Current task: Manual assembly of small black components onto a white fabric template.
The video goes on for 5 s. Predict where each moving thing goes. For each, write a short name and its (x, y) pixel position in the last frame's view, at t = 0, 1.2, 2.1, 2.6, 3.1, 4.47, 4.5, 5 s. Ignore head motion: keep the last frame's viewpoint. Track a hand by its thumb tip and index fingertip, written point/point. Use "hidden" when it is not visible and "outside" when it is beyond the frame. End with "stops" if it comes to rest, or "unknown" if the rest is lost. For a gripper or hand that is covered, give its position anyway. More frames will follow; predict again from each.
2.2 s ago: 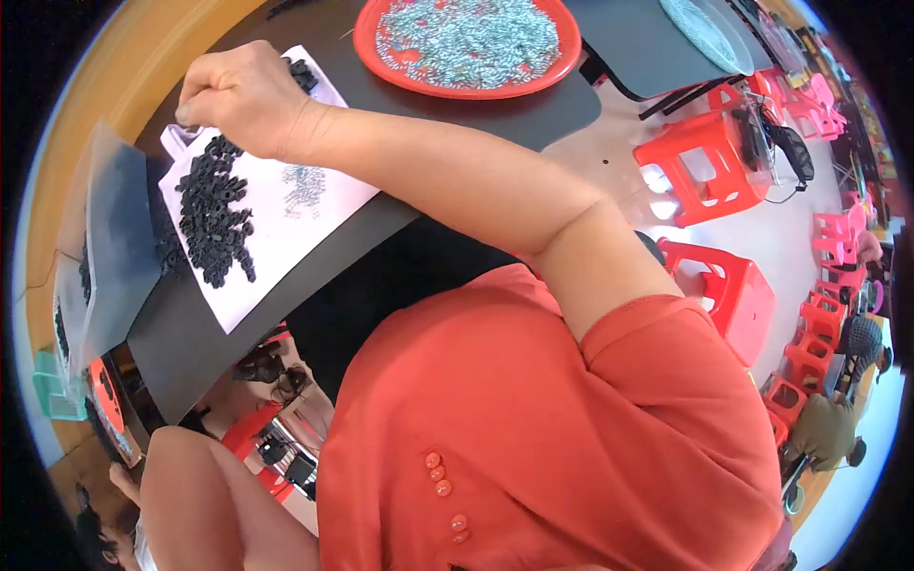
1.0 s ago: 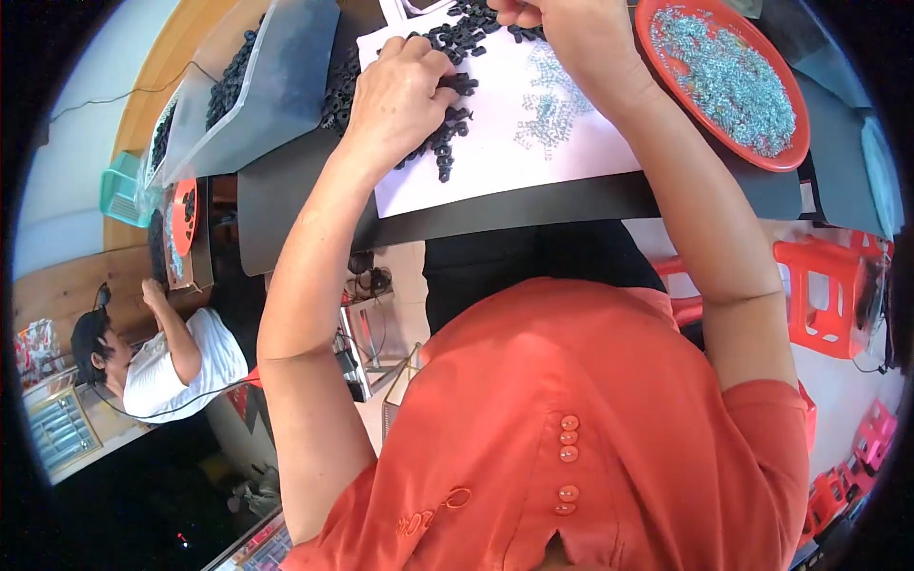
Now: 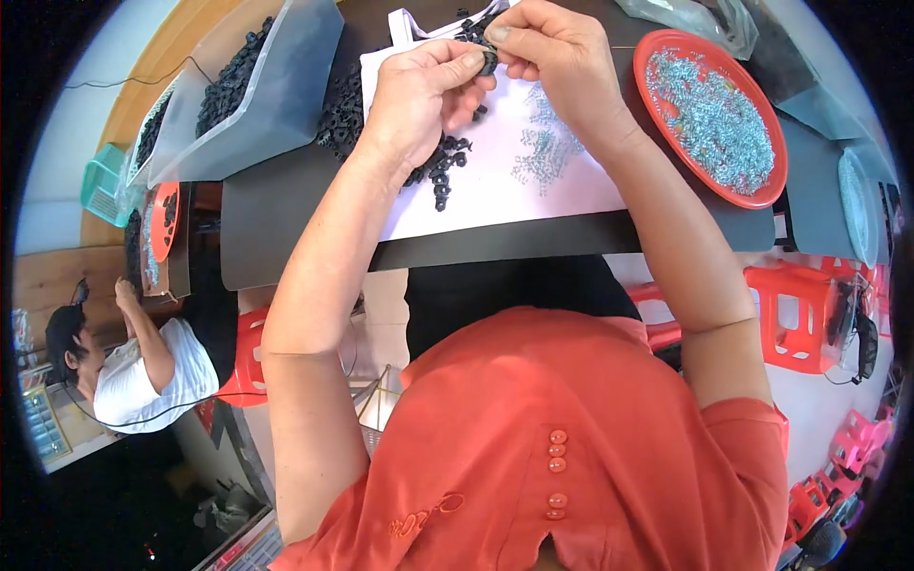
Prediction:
small black plastic housing: (487, 63) (428, 43) (431, 44) (447, 15) (448, 25) (491, 43) stops
small black plastic insert: hidden hidden (475, 83) (437, 86) hidden hidden hidden hidden
left hand: (479, 54)/(489, 64) (411, 46)/(426, 47) (418, 43)/(432, 43) (428, 15)/(448, 18) (437, 23)/(449, 20) (491, 45)/(490, 41) stops
right hand: (499, 32)/(497, 44) (505, 97)/(491, 91) (492, 87)/(486, 77) (455, 90)/(445, 76) (451, 99)/(459, 95) (506, 28)/(502, 35) (506, 28)/(502, 36) (514, 35)/(504, 33)

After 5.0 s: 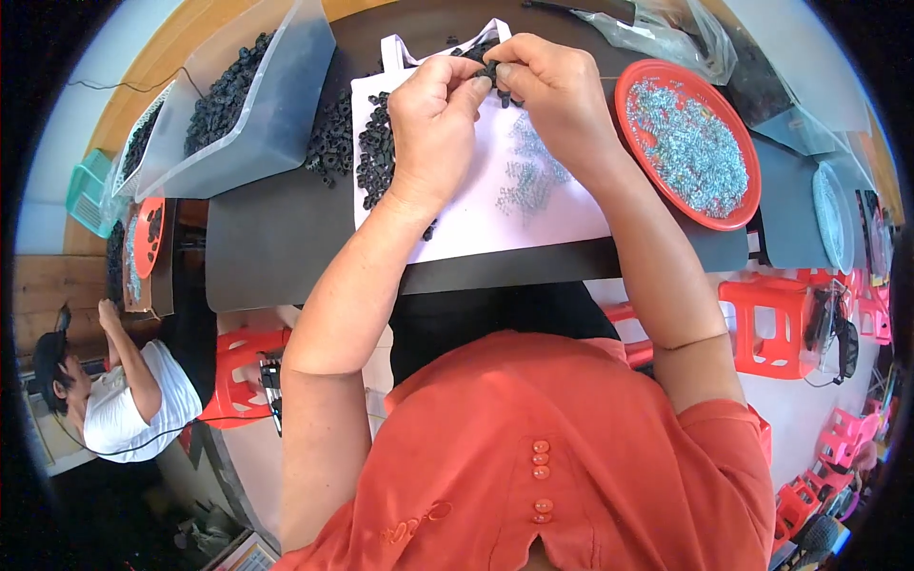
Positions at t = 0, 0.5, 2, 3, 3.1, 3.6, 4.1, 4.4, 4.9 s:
small black plastic housing: (487, 76) (485, 78) (469, 66) (185, 26) hidden hidden hidden hidden hidden
left hand: (484, 84)/(480, 79) (485, 84)/(482, 83) (464, 70)/(468, 71) (192, 28)/(189, 27) (210, 33)/(203, 20) (628, 507)/(662, 476) (494, 207)/(484, 194) (503, 197)/(497, 184) (479, 139)/(474, 143)
right hand: (504, 69)/(494, 66) (503, 72)/(496, 65) (473, 93)/(474, 63) (530, 22)/(539, 3) (533, 20)/outside (518, 23)/(527, 8) (526, 23)/(531, 10) (517, 36)/(522, 19) (505, 51)/(507, 42)

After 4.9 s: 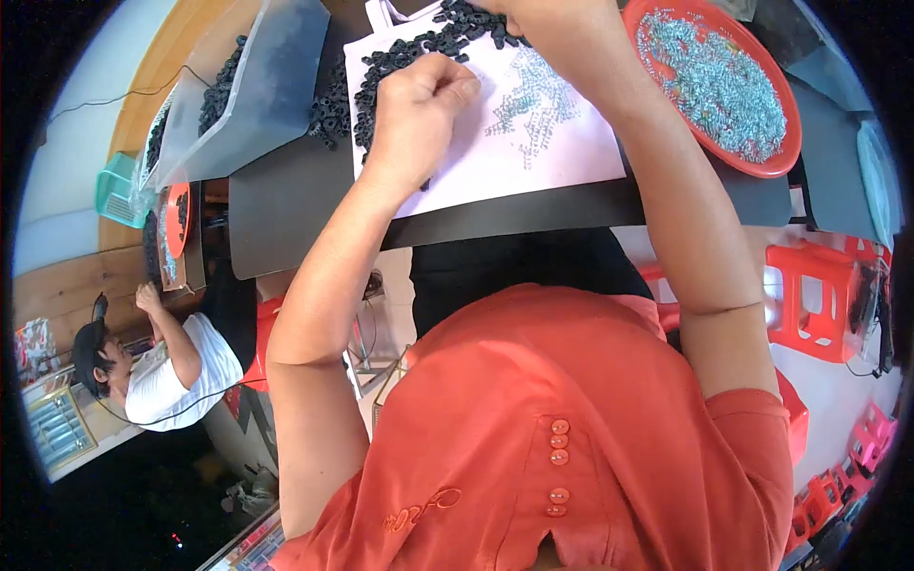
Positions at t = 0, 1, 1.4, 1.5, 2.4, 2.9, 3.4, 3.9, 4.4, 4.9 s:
small black plastic housing: hidden hidden hidden hidden hidden hidden (470, 34) (467, 36) (444, 30) (463, 30)
left hand: (474, 83)/(470, 87) (432, 62)/(432, 48) (429, 61)/(429, 52) (433, 54)/(431, 45) (453, 55)/(444, 47) (459, 60)/(455, 45) (458, 41)/(461, 40) (460, 36)/(465, 32) (443, 27)/(452, 23) (467, 39)/(470, 36)
right hand: outside outside outside outside outside (486, 2)/outside (481, 11)/(478, 13) (467, 10)/(456, 3) (465, 12)/(453, 5) (470, 16)/(461, 13)

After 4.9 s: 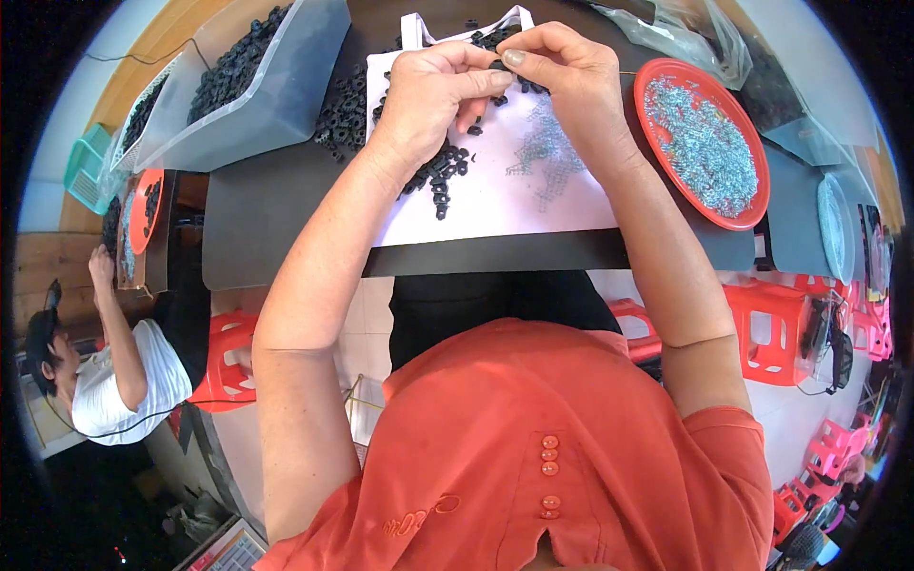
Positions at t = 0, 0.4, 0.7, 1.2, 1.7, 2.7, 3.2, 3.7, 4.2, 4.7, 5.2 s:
small black plastic housing: (501, 69) (467, 48) (466, 49) (466, 37) (473, 27) (504, 59) stops
small black plastic insert: hidden hidden hidden (473, 80) (449, 85) hidden hidden hidden hidden hidden hidden
left hand: (503, 78)/(503, 75) (465, 50)/(470, 53) (457, 48)/(466, 52) (456, 33)/(468, 37) (459, 22)/(472, 23) (498, 56)/(502, 54) (500, 66)/(502, 65) (500, 62)/(500, 62) (499, 70)/(499, 69) (505, 76)/(493, 76) (501, 68)/(494, 67)
right hand: (513, 57)/(504, 52) (508, 70)/(506, 57) (511, 97)/(509, 89) (482, 86)/(490, 80) (471, 78)/(455, 69) (519, 45)/(508, 44) (511, 53)/(507, 59) (517, 59)/(507, 59) (517, 65)/(508, 62) (510, 71)/(514, 58) (519, 61)/(512, 57)

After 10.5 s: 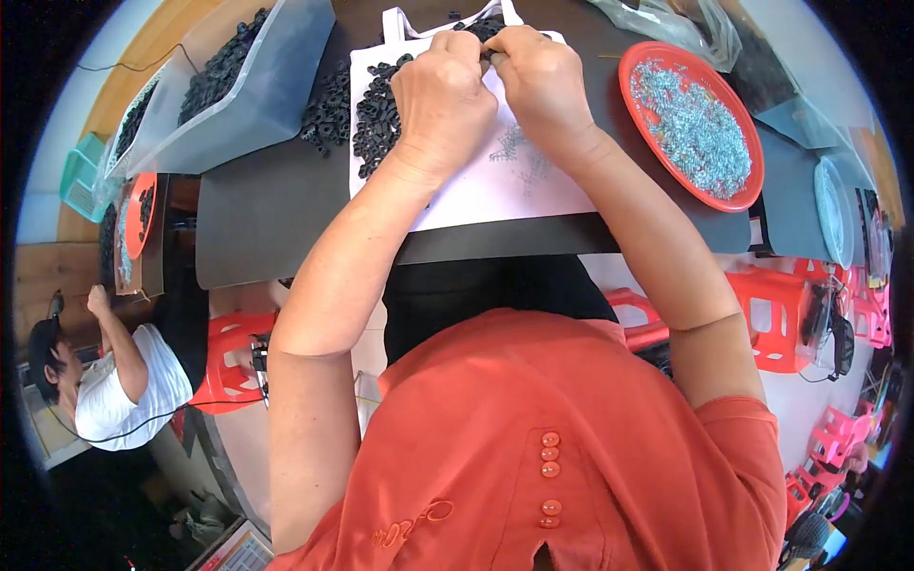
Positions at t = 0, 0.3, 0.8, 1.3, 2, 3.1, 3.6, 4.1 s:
left hand: (477, 55)/(476, 48) (481, 54)/(484, 49) (488, 52)/(493, 50) (484, 51)/(488, 47) (480, 51)/(488, 49) (485, 36)/(488, 41) (489, 46)/(490, 45) (485, 55)/(484, 53)
right hand: (498, 58)/(498, 54) (501, 48)/(490, 40) (501, 39)/(494, 39) (501, 28)/(495, 34) (496, 31)/(487, 38) (494, 20)/(490, 33) (499, 33)/(496, 45) (503, 43)/(499, 51)

